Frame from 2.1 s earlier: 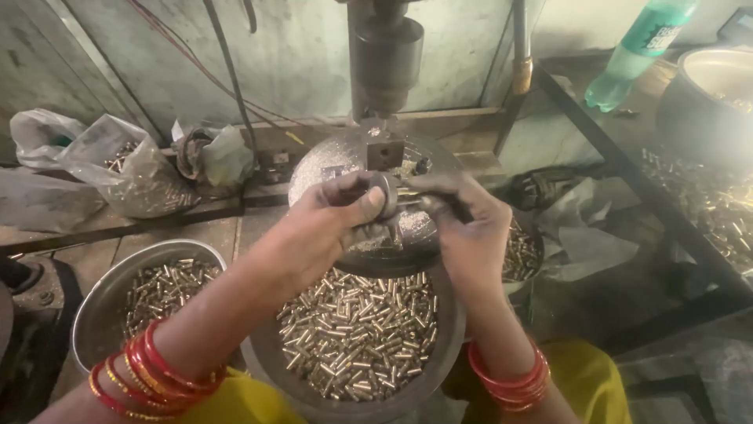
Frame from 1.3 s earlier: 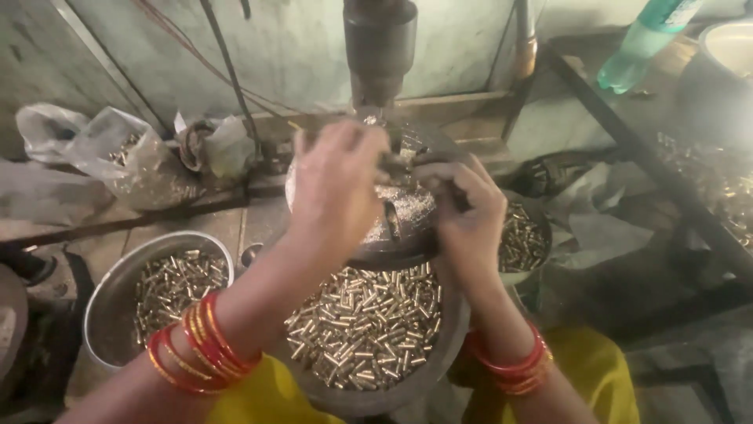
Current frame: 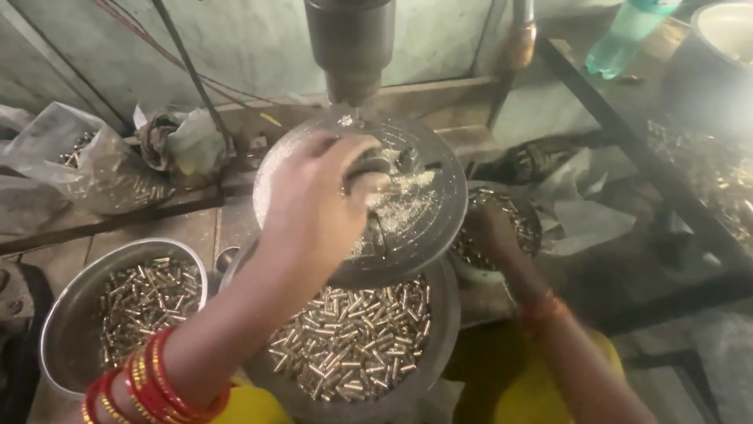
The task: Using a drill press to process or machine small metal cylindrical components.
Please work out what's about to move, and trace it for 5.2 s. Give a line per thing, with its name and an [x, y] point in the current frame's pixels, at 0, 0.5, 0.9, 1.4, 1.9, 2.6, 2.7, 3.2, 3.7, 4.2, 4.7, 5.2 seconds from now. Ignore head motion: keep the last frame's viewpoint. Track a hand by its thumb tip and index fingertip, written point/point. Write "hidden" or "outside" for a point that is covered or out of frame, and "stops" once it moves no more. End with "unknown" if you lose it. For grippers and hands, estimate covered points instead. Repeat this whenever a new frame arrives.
round steel jig with prongs: [369, 170] [364, 184] [391, 187] [356, 193] [311, 180] [340, 185] [349, 183] [365, 161] [368, 173] [370, 162] [340, 179] [369, 175]
pair of brass sleeves: hidden hidden [431, 184] [387, 190] [340, 161] [352, 159] [358, 155] hidden hidden hidden hidden hidden
left hand: [379, 181]/[376, 148] [375, 201]/[380, 178] [389, 195]/[409, 166] [352, 196]/[380, 168] [317, 190]/[320, 158] [342, 195]/[344, 152] [340, 189]/[351, 154] [352, 168]/[313, 99] [364, 176]/[324, 114] [370, 179]/[372, 140] [345, 194]/[339, 157] [360, 177]/[378, 166]
right hand: [465, 224]/[460, 224] [489, 220]/[485, 210] [450, 186]/[452, 171] [410, 183]/[409, 172] [360, 148]/[377, 150] [378, 192]/[383, 184] [383, 192]/[385, 168] [481, 128]/[518, 105] outside [470, 203]/[469, 200] [494, 190]/[493, 178] [418, 176]/[409, 161]

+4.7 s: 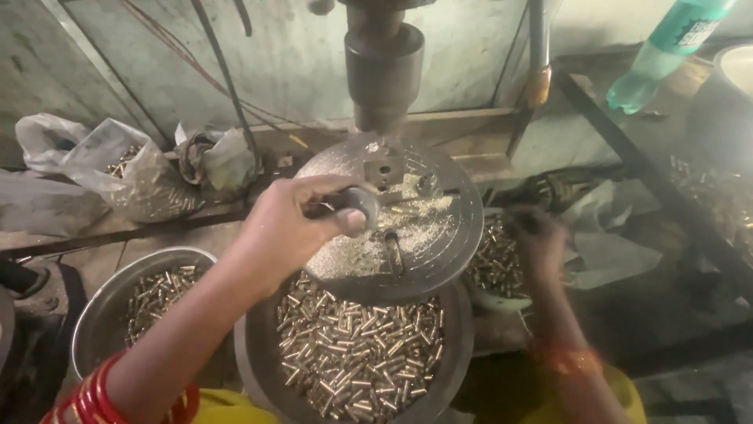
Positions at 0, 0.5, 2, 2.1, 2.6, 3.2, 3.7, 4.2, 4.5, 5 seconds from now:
round steel jig with prongs: [359, 207] [387, 205] [386, 200] [381, 198] [377, 200] [373, 213] [374, 213] [379, 208] [378, 192] [377, 202]
drill press feed lever with orange tip: [538, 85] [538, 85] hidden [518, 78] [524, 87] stops
pair of brass sleeves: hidden hidden hidden hidden hidden [450, 204] [405, 202] [379, 182] hidden hidden
left hand: [364, 222]/[360, 186] [378, 207]/[396, 197] [384, 208]/[352, 146] [378, 203]/[335, 147] [383, 209]/[383, 180] [376, 222]/[392, 203] [374, 220]/[384, 203] [364, 213]/[372, 189] [378, 195]/[337, 127] [362, 208]/[329, 160]
right hand: [511, 222]/[510, 211] [434, 208]/[426, 194] outside/[485, 8] [502, 26]/[486, 33] [460, 247]/[461, 242] [467, 211]/[465, 198] [415, 219]/[417, 190] [424, 217]/[419, 197] [486, 160]/[505, 126] [486, 2]/outside

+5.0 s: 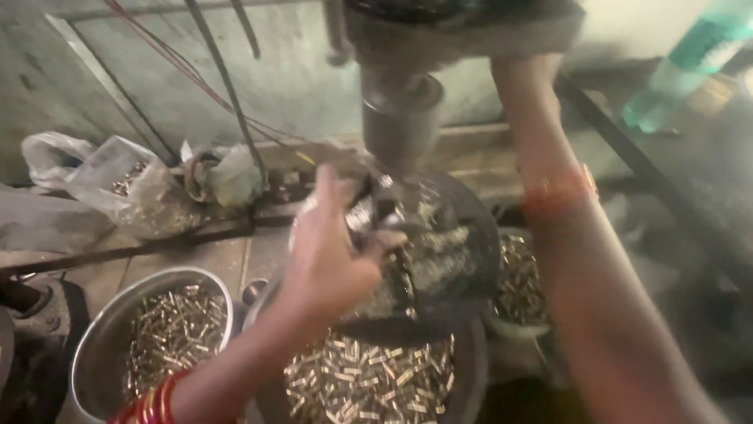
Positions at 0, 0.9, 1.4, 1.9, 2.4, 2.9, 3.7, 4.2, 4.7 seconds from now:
round steel jig with prongs: [400, 228] [407, 234] [357, 245] [388, 241] [412, 244] [392, 224] [402, 222] [399, 220] [402, 228]
pair of brass sleeves: hidden hidden hidden [554, 245] [450, 243] [401, 201] hidden hidden hidden
left hand: [384, 235]/[350, 184] [418, 244]/[423, 226] [361, 252]/[355, 216] [384, 248]/[397, 222] [405, 246]/[424, 229] [386, 237]/[385, 222] [399, 226]/[366, 156] [391, 222]/[372, 191] [407, 235]/[410, 206]
right hand: [508, 20]/[510, 11] [468, 259]/[469, 260] [483, 269]/[480, 265] [549, 250]/[557, 209] [458, 251]/[458, 235] [443, 244]/[447, 209] [517, 36]/[537, 9] [506, 96]/[498, 81] [484, 274]/[480, 263]

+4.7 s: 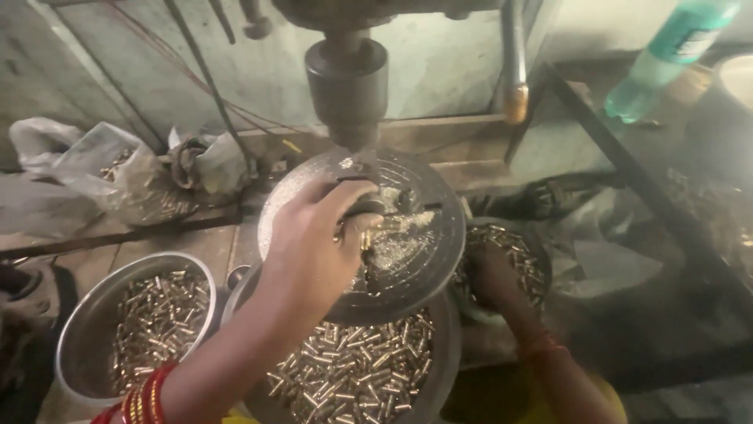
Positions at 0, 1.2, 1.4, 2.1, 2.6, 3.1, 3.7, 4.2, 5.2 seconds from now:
round steel jig with prongs: [365, 210] [337, 205] [351, 220] [372, 206] [362, 228] [358, 214] [357, 217] [337, 224] [355, 223]
pair of brass sleeves: hidden [387, 198] [379, 214] hidden hidden hidden hidden hidden hidden
left hand: [370, 216]/[372, 187] [334, 208]/[351, 189] [351, 225]/[372, 200] [364, 216]/[362, 184] [346, 232]/[324, 148] [347, 221]/[341, 179] [360, 227]/[369, 203] [339, 230]/[333, 195] [354, 232]/[353, 191]
right hand: [467, 263]/[464, 252] [404, 194]/[403, 183] [393, 196]/[388, 195] [418, 207]/[413, 192] [482, 17]/outside [487, 107]/[482, 122] [464, 269]/[457, 258] [471, 270]/[470, 267] [480, 247]/[478, 247]

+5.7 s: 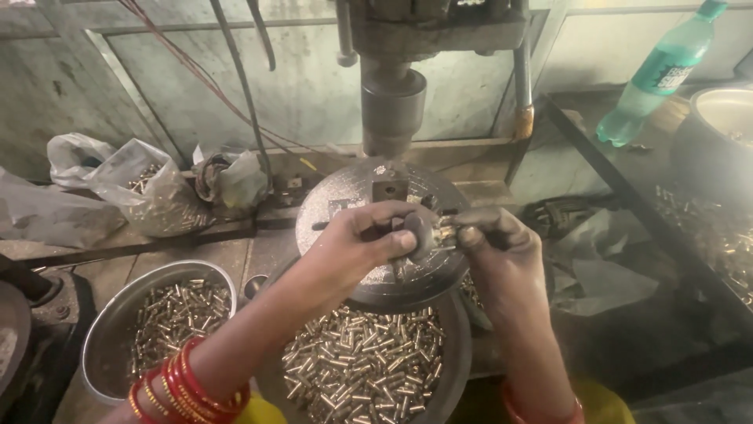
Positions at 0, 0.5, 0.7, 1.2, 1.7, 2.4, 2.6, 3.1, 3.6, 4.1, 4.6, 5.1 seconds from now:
round steel jig with prongs: [415, 234] [373, 217] [380, 217] [384, 210] [392, 212] [387, 216] [361, 223] [391, 220] [389, 217] [396, 217] [389, 203] [396, 204]
pair of brass sleeves: [445, 232] [387, 199] [384, 196] hidden hidden hidden hidden hidden hidden hidden hidden hidden
pair of brass sleeves: hidden hidden hidden hidden hidden hidden hidden [413, 221] [405, 209] [397, 199] hidden hidden
left hand: [413, 239]/[426, 216] [368, 226]/[374, 204] [363, 219]/[374, 206] [384, 213]/[352, 152] [378, 212]/[355, 169] [395, 223]/[403, 202] [364, 235]/[373, 211] [382, 220]/[398, 208] [373, 220]/[384, 201] [371, 215]/[375, 205] [389, 206]/[358, 142] [389, 205]/[359, 171]
right hand: [460, 232]/[459, 222] [427, 225]/[424, 205] [428, 225]/[423, 212] [496, 118]/[535, 82] [479, 39]/[484, 34] [471, 269]/[467, 264] [499, 233]/[504, 219] [424, 227]/[419, 206] [431, 220]/[424, 197] [429, 226]/[421, 210] [497, 98]/[542, 46] [483, 53]/[484, 51]

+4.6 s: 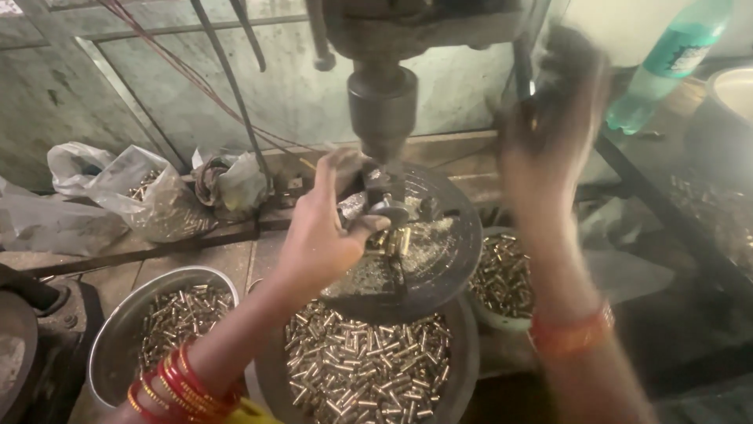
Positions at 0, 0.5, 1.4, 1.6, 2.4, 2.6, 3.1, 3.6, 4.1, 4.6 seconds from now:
round steel jig with prongs: [388, 216] [397, 214] [362, 226] [358, 225] [393, 220] [389, 220] [375, 213] [393, 207] [388, 221] [394, 210]
pair of brass sleeves: hidden hidden hidden [503, 221] [426, 219] [418, 219] [392, 192] hidden hidden hidden
left hand: [388, 218]/[354, 151] [389, 216]/[356, 180] [370, 238]/[376, 210] [364, 236]/[373, 209] [382, 216]/[399, 218] [379, 214]/[394, 228] [374, 222]/[379, 203] [382, 206]/[367, 187] [391, 222]/[367, 166] [388, 216]/[376, 188]
right hand: [501, 101]/[550, 43] [486, 48]/[487, 45] [479, 248]/[479, 238] [515, 228]/[511, 218] [453, 219]/[453, 208] [445, 221]/[443, 213] [427, 216]/[431, 196] [430, 214]/[425, 204] [493, 30]/[501, 12] [482, 137]/[477, 132]

